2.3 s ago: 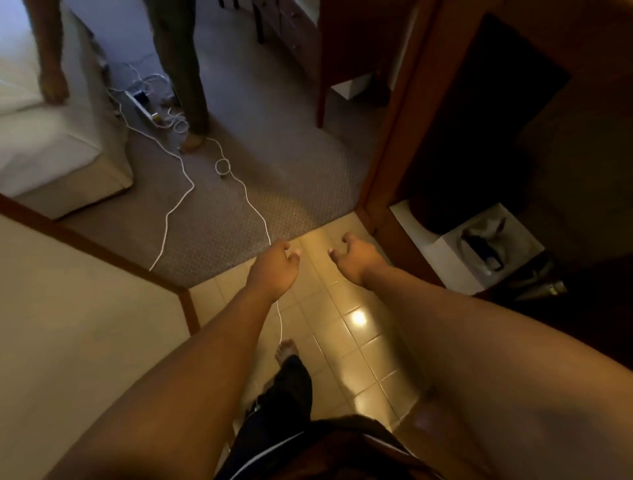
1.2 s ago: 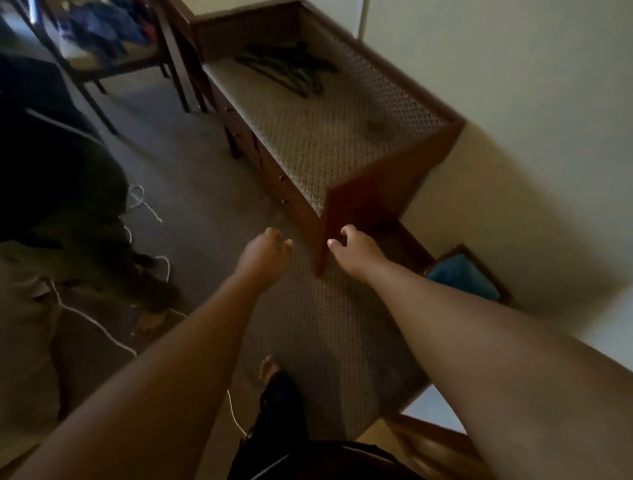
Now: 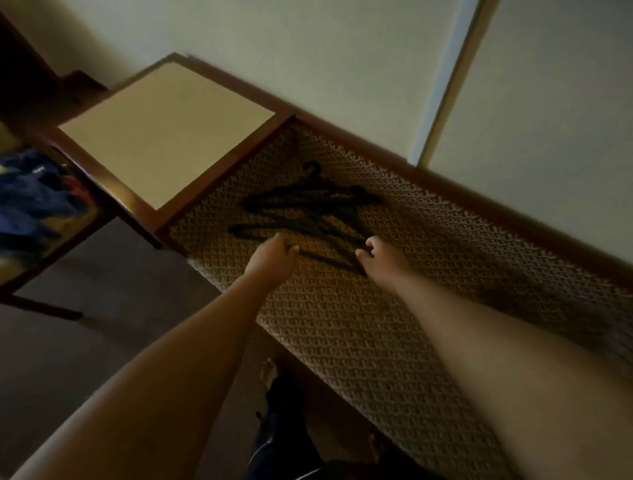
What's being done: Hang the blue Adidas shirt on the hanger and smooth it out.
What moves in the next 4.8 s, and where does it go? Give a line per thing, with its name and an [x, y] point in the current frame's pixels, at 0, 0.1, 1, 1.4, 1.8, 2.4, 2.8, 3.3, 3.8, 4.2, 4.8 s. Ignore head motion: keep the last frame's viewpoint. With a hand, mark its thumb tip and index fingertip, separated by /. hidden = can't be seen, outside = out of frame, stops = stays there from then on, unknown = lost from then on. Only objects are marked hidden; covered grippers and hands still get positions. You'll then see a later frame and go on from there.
black plastic hanger: [313, 191] [313, 191] [312, 186] [311, 183] [270, 157] [171, 127] [186, 114] [219, 110] [228, 107] [231, 108] [233, 100]
left hand: [296, 245]/[289, 241] [283, 231]/[279, 227] [278, 193]/[279, 188] [271, 183]/[275, 180] [222, 145]/[226, 143] [107, 114]/[118, 115] [131, 93]/[138, 93] [171, 82]/[180, 83] [178, 78]/[190, 78] [180, 77]/[191, 75] [109, 79]/[113, 75]
right hand: [358, 247]/[365, 240] [342, 236]/[351, 232] [343, 193]/[343, 188] [344, 188]/[341, 189] [307, 159]/[305, 151] [180, 128]/[186, 129] [193, 113]/[197, 116] [219, 105]/[226, 104] [224, 100]/[231, 100] [225, 99]/[232, 100] [150, 82]/[164, 80]

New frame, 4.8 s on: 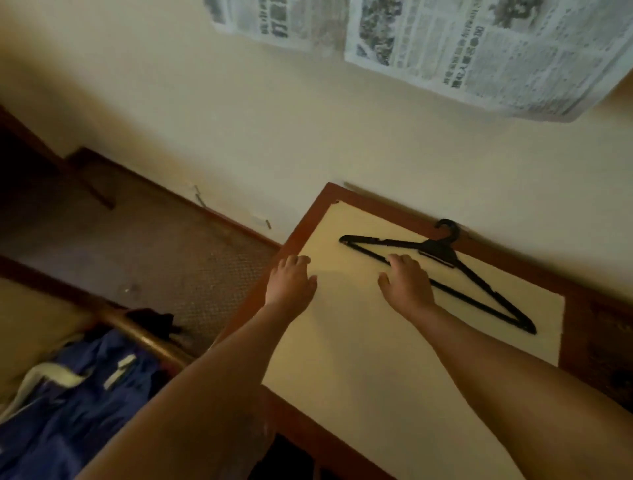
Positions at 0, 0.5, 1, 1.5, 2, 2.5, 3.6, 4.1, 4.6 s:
blue Adidas polo shirt: [74, 406] [74, 406] [74, 406] [91, 422] [67, 422] outside outside outside [414, 383]
left hand: [316, 272]/[309, 256] [104, 381]/[96, 371] outside [14, 428]/outside outside outside [337, 391]/[376, 382] [395, 337]/[360, 339] [375, 249]/[370, 254]
right hand: [381, 271]/[389, 258] [155, 346]/[167, 321] [47, 387]/[58, 369] [84, 363]/[77, 352] [57, 347]/[55, 355] outside/[27, 323] outside outside [565, 329]/[570, 350]

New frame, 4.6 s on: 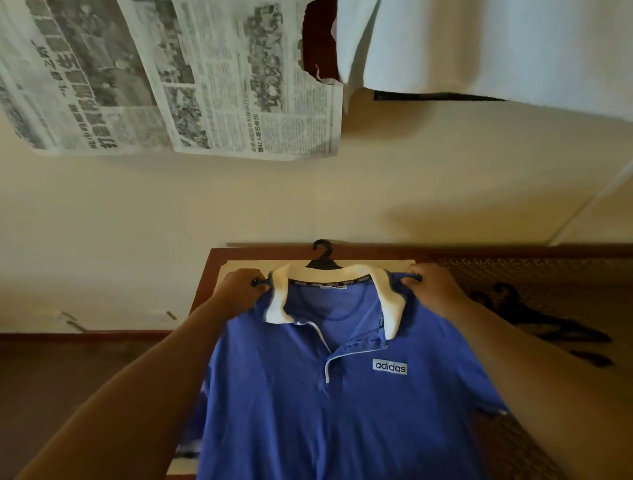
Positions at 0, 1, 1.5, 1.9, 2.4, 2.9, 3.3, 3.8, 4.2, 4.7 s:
black plastic hanger: [322, 261] [320, 262] [334, 243] [380, 229] [319, 268] [323, 267] [326, 271] [310, 275] stops
blue Adidas polo shirt: [341, 381] [325, 365] [338, 362] [345, 362] [326, 365] [329, 366] [338, 369] [335, 370] [337, 371] [343, 371]
left hand: [262, 287]/[258, 293] [291, 290]/[277, 281] [274, 274]/[276, 284] [278, 265]/[280, 281] [282, 262]/[287, 272] [313, 287]/[313, 270] [349, 311]/[352, 293] [325, 313]/[332, 292] [320, 315]/[325, 299] [349, 303]/[350, 293]
right hand: [408, 280]/[415, 292] [330, 261]/[338, 269] [349, 242]/[344, 238] [395, 226]/[391, 219] [334, 263]/[330, 259] [347, 312]/[360, 293] [385, 303]/[383, 305] [384, 299]/[384, 293] [396, 285]/[390, 284] [393, 281]/[393, 281]

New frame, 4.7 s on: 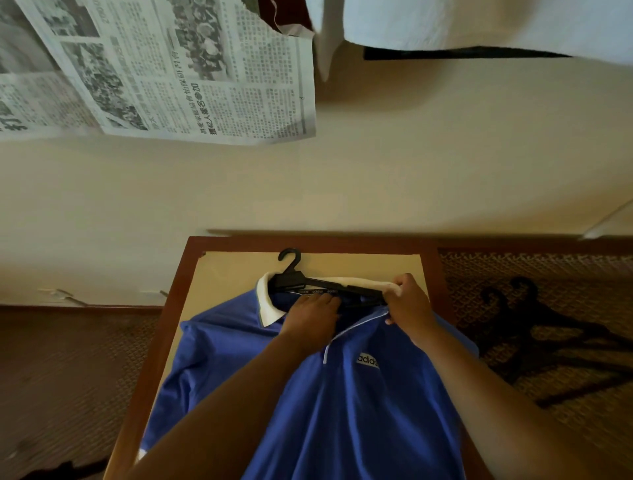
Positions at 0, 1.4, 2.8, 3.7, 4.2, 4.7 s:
black plastic hanger: [290, 281] [300, 266] stops
blue Adidas polo shirt: [326, 386] [333, 382] [323, 393] [323, 399] stops
left hand: [337, 310]/[339, 297] [326, 304]/[333, 288] [312, 322]/[314, 325] [309, 325]/[317, 332] stops
right hand: [390, 286]/[389, 285] [338, 281]/[328, 284] [334, 324]/[334, 331] [331, 325]/[321, 330] stops

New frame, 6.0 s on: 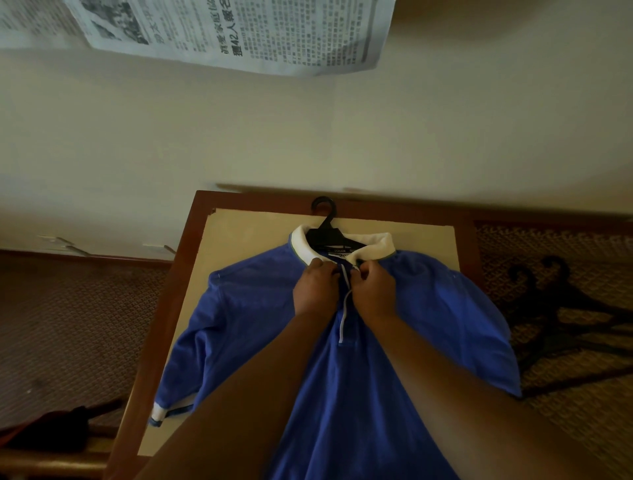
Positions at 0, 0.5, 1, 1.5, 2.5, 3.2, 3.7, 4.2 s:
black plastic hanger: [325, 237] [325, 237] [325, 237] [325, 237] [325, 237] [327, 243] [329, 242] [347, 238]
blue Adidas polo shirt: [344, 366] [346, 353] [343, 357] [342, 365] [345, 362] stops
left hand: [334, 267]/[336, 268] [335, 270]/[342, 274] [336, 270]/[344, 275] [340, 281]/[349, 283] [337, 270]/[338, 276] [304, 282]/[278, 254] [301, 287]/[272, 260] [315, 282]/[291, 253]
right hand: [356, 267]/[355, 273] [352, 272]/[349, 281] [353, 273]/[345, 277] [349, 275]/[344, 280] [359, 273]/[359, 275] [346, 250]/[336, 225] [344, 249]/[326, 227] [384, 241]/[385, 221]

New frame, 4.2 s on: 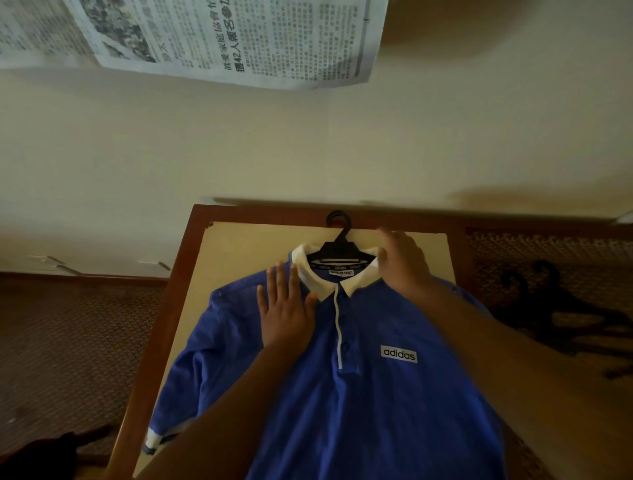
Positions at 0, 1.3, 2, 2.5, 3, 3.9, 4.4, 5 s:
blue Adidas polo shirt: [344, 371] [344, 371] [357, 376] [348, 381] [343, 375] [353, 400] [340, 413] [340, 413]
left hand: [313, 290]/[289, 263] [371, 276]/[358, 246] [431, 314]/[413, 276] [448, 328]/[429, 292] [437, 319]/[422, 284] [463, 435]/[419, 379] [399, 464]/[375, 414] outside/[288, 431]
right hand: [380, 248]/[379, 229] [413, 279]/[413, 275] [525, 324]/[524, 328] [488, 310]/[478, 314] [499, 335]/[496, 330] [509, 407]/[497, 432] [475, 444]/[497, 424] [336, 464]/[361, 419]

